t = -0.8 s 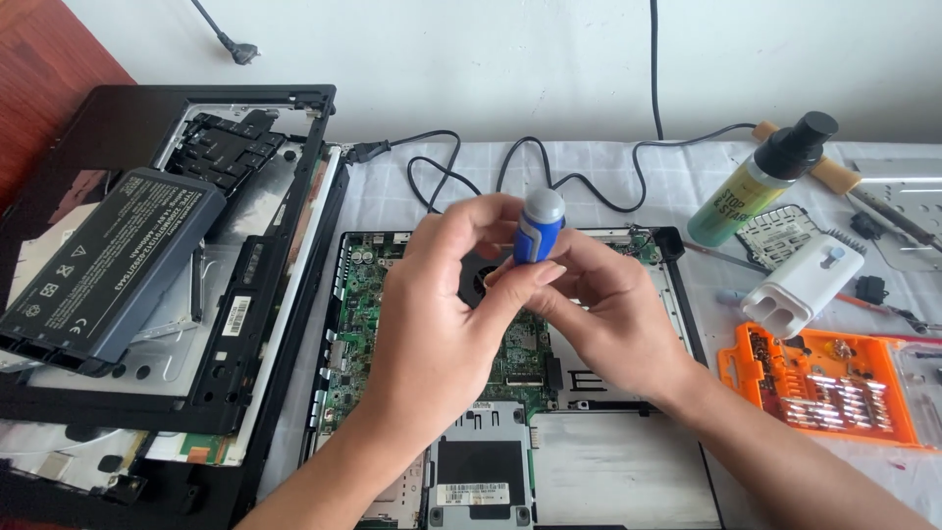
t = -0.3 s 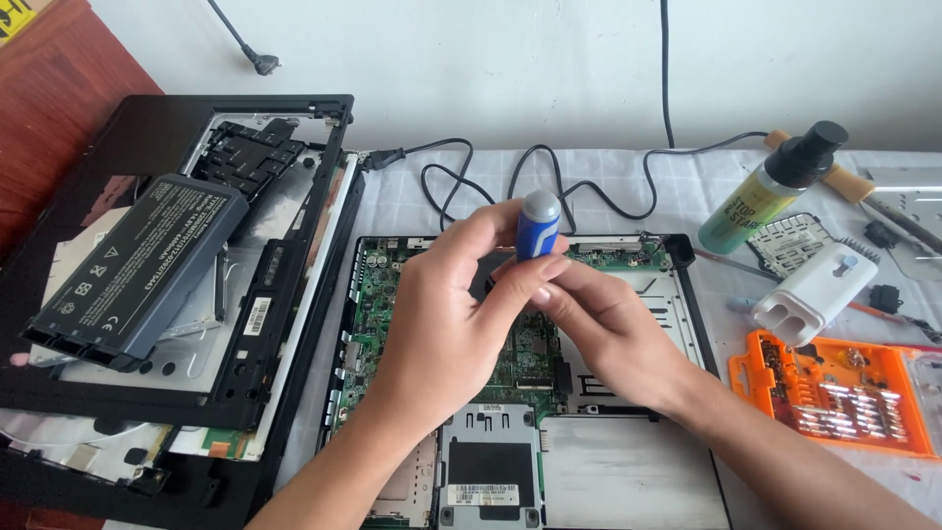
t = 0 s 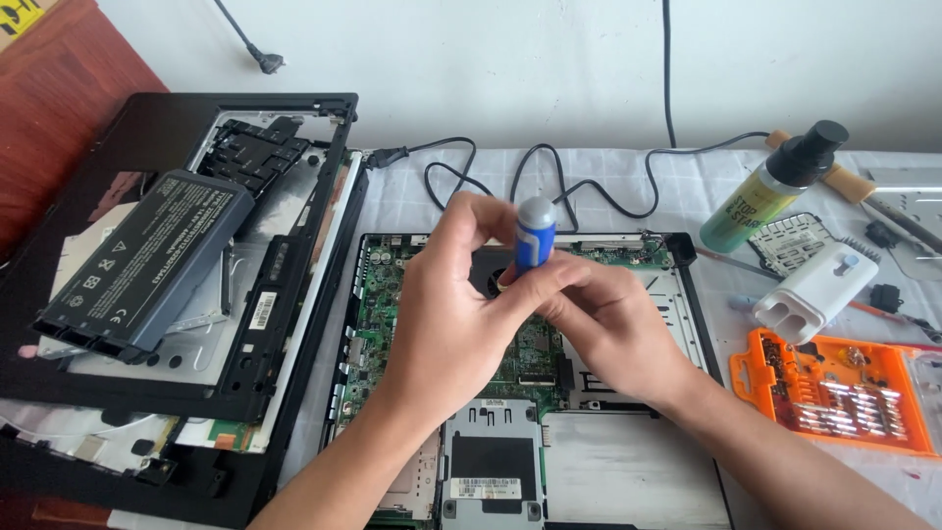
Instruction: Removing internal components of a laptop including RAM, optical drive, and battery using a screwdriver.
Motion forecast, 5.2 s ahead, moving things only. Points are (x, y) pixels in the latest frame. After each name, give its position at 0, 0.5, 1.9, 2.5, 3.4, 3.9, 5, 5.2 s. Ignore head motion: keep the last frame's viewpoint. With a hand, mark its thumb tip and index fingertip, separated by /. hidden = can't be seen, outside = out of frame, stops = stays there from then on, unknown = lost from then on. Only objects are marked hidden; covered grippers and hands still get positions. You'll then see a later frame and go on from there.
left hand: (564, 266)/(524, 237) (561, 260)/(557, 199) (533, 253)/(542, 214) (547, 238)/(537, 177) (560, 255)/(532, 196) (536, 250)/(560, 180) (547, 272)/(543, 221) (558, 283)/(529, 235)
right hand: (533, 291)/(515, 297) (543, 285)/(512, 278) (530, 287)/(516, 261) (521, 298)/(515, 262) (527, 286)/(510, 276) (538, 283)/(509, 287) (532, 289)/(509, 281) (525, 311)/(528, 298)

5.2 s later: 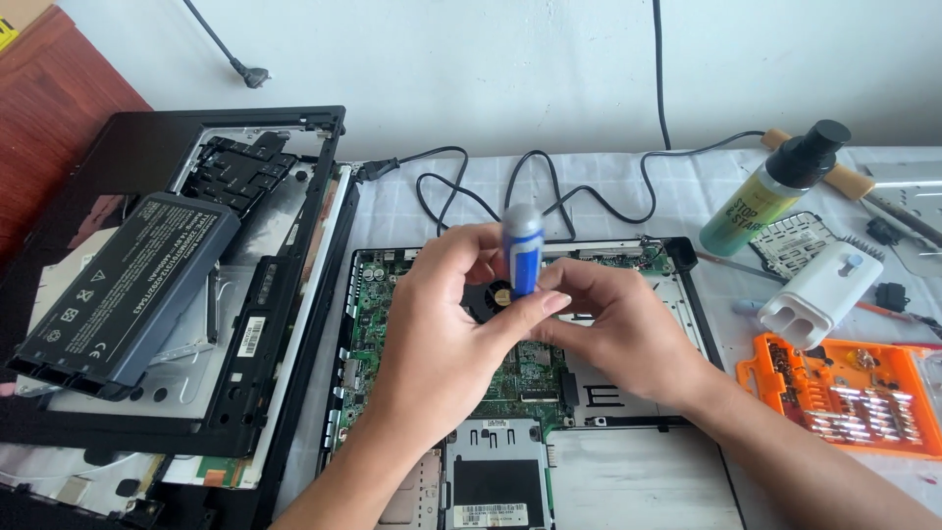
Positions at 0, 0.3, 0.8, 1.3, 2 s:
blue and grey screwdriver: (524, 265) (512, 262) (523, 259) (492, 251) (470, 238)
left hand: (559, 300)/(526, 251) (547, 290)/(543, 262) (553, 287)/(530, 267) (525, 270)/(518, 248) (500, 260)/(494, 245)
right hand: (524, 327)/(527, 313) (510, 342)/(511, 303) (523, 319)/(511, 306) (527, 341)/(524, 338) (520, 344)/(524, 340)

